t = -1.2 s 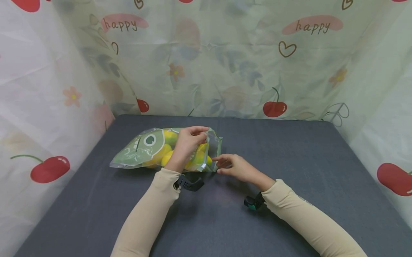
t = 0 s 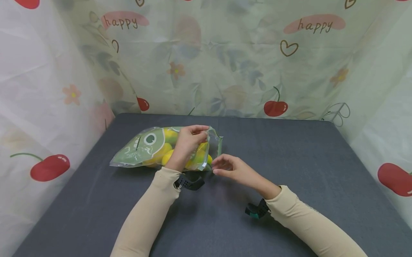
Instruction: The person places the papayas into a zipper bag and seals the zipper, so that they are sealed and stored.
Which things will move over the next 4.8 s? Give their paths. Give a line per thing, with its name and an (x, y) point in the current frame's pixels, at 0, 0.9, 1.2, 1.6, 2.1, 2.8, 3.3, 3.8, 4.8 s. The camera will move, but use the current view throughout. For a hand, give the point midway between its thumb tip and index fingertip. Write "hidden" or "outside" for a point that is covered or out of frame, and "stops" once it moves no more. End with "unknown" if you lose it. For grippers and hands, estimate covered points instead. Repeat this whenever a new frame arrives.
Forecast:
yellow-green papaya: (199, 160) (199, 160) (199, 160) (199, 160) (199, 160) (199, 160) (199, 160) (199, 160) (200, 147)
left hand: (208, 131) (209, 131) (208, 131) (206, 129) (194, 140) (197, 180) (200, 170) (201, 169) (204, 172)
right hand: (212, 166) (206, 167) (206, 166) (206, 166) (206, 167) (207, 168) (207, 169) (206, 169) (210, 155)

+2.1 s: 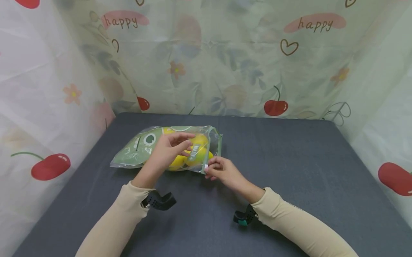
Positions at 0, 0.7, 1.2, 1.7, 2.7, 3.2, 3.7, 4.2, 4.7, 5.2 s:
clear zipper bag with green cartoon print: (170, 148) (170, 149) (169, 149) (169, 149) (170, 149) (171, 149) (174, 149) (177, 149) (178, 152) (178, 153)
yellow-green papaya: (199, 156) (199, 156) (199, 156) (199, 156) (200, 147) (200, 144) (203, 145) (207, 147) (208, 151) (208, 151)
left hand: (194, 139) (197, 180) (200, 169) (201, 168) (204, 171) (205, 174) (206, 178) (208, 181) (205, 191) (184, 171)
right hand: (206, 167) (207, 168) (207, 168) (206, 169) (210, 155) (214, 145) (222, 134) (227, 129) stops

